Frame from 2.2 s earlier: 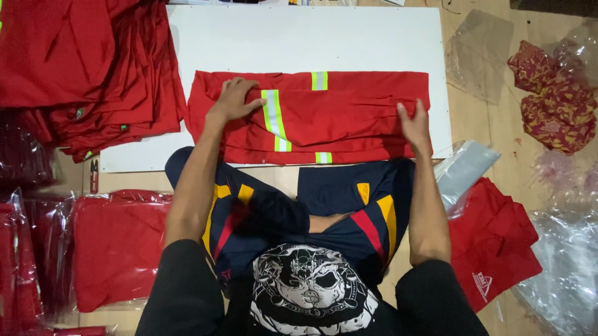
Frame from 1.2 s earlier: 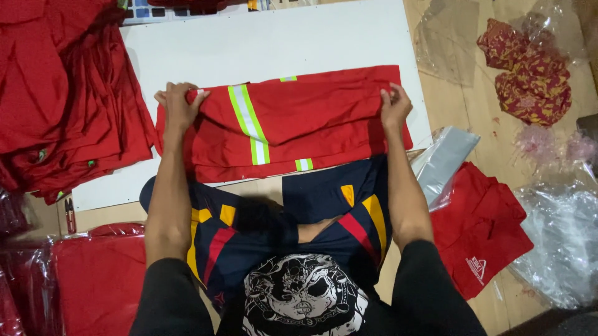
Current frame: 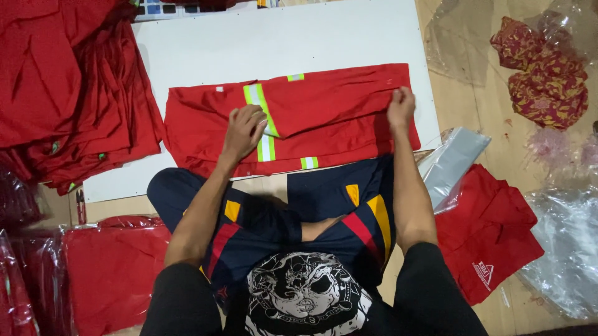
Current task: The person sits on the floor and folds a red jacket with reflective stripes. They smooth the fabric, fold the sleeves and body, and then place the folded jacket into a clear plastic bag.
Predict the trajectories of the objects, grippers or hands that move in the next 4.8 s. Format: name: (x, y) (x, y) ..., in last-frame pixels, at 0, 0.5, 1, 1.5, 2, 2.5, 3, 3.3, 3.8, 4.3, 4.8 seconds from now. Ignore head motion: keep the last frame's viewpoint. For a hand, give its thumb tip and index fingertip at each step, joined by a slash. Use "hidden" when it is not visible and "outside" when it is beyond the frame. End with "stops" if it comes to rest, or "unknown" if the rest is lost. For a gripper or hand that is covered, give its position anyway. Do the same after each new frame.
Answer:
left hand: (268, 123)/(266, 116) (279, 135)/(272, 116) (223, 84)/(212, 73) (213, 92)/(209, 79) (262, 117)/(251, 95) (278, 119)/(268, 94) (286, 127)/(271, 98) (280, 120)/(265, 97) (210, 92)/(202, 96) (204, 93)/(197, 109) (260, 109)/(230, 93)
right hand: (397, 90)/(401, 87) (393, 102)/(401, 95) (391, 103)/(409, 88) (381, 114)/(390, 102) (386, 102)/(393, 92) (382, 93)/(389, 89) (360, 99)/(370, 87) (359, 100)/(370, 86) (345, 112)/(363, 95) stops

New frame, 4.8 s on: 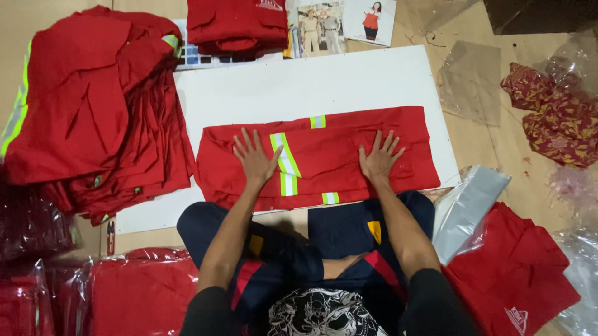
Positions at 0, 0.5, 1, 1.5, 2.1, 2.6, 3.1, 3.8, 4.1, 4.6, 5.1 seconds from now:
left hand: (283, 147)/(255, 132) (280, 152)/(248, 132) (309, 174)/(292, 146) (308, 170)/(291, 144) (306, 165)/(290, 140) (316, 145)/(299, 122) (306, 160)/(297, 138) (310, 176)/(303, 157) (391, 201)/(400, 194) (457, 231)/(461, 223) (454, 224)/(451, 212)
right hand: (360, 147)/(379, 132) (364, 138)/(381, 128) (367, 146)/(386, 137) (390, 147)/(410, 138) (372, 140)/(386, 119) (328, 135)/(338, 117) (344, 147)/(357, 131) (417, 176)/(428, 174) (472, 217)/(480, 222) (475, 230)/(481, 233) (469, 221)/(474, 222)

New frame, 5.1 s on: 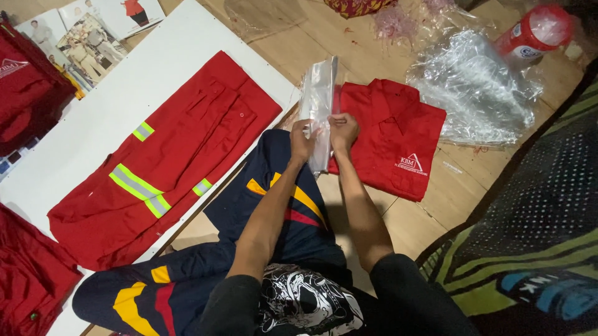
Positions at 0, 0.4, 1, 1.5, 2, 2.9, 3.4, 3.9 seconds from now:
clear plastic bag: (320, 108) (313, 109) (230, 109) (144, 164) (151, 164) (144, 162) (142, 166) (149, 163)
left hand: (320, 129)/(312, 120) (305, 123)/(305, 117) (220, 121)/(226, 117) (111, 170)/(85, 168) (140, 188)/(112, 199) (114, 202)/(109, 200) (128, 198)/(98, 200) (158, 196)/(131, 186)
right hand: (330, 117)/(332, 115) (318, 111)/(320, 110) (252, 116)/(278, 100) (201, 122)/(203, 122) (204, 136)/(212, 133) (201, 109)/(184, 91) (193, 114)/(182, 100) (191, 161)/(183, 138)

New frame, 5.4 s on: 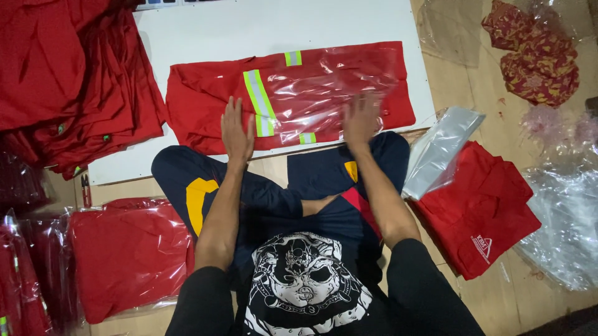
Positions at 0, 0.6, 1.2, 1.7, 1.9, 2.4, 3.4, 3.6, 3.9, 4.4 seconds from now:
red jacket with reflective stripes: (291, 99) (292, 98) (290, 99) (286, 87) (287, 86) (287, 86) (285, 90) stops
clear plastic bag: (335, 93) (446, 139) (454, 149) stops
left hand: (251, 117)/(240, 99) (236, 126)/(230, 123) (230, 127)/(201, 110) (223, 114)/(204, 99) (211, 123)/(195, 109) (205, 122)/(200, 116) (207, 133)/(202, 126) (201, 130)/(198, 123) (200, 132)/(196, 123) (204, 135)/(201, 129)
right hand: (346, 104)/(356, 93) (437, 127)/(465, 131) (359, 117)/(373, 105) (370, 107)/(373, 97) (391, 103)/(402, 94) (402, 100)/(408, 101) (403, 100)/(404, 105) (407, 104)/(406, 106) (409, 106)/(407, 107) (413, 110)/(410, 108)

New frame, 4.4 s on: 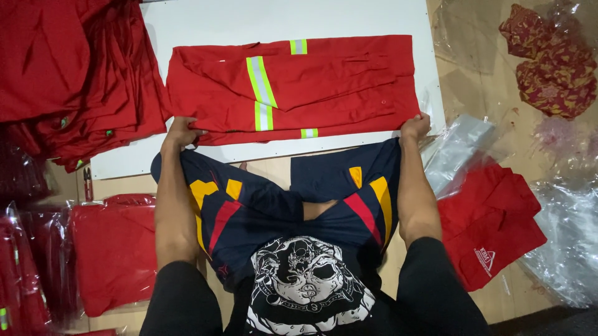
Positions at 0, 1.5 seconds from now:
left hand: (206, 132)/(204, 125) (246, 115)/(229, 98)
right hand: (421, 114)/(418, 112) (374, 107)/(398, 100)

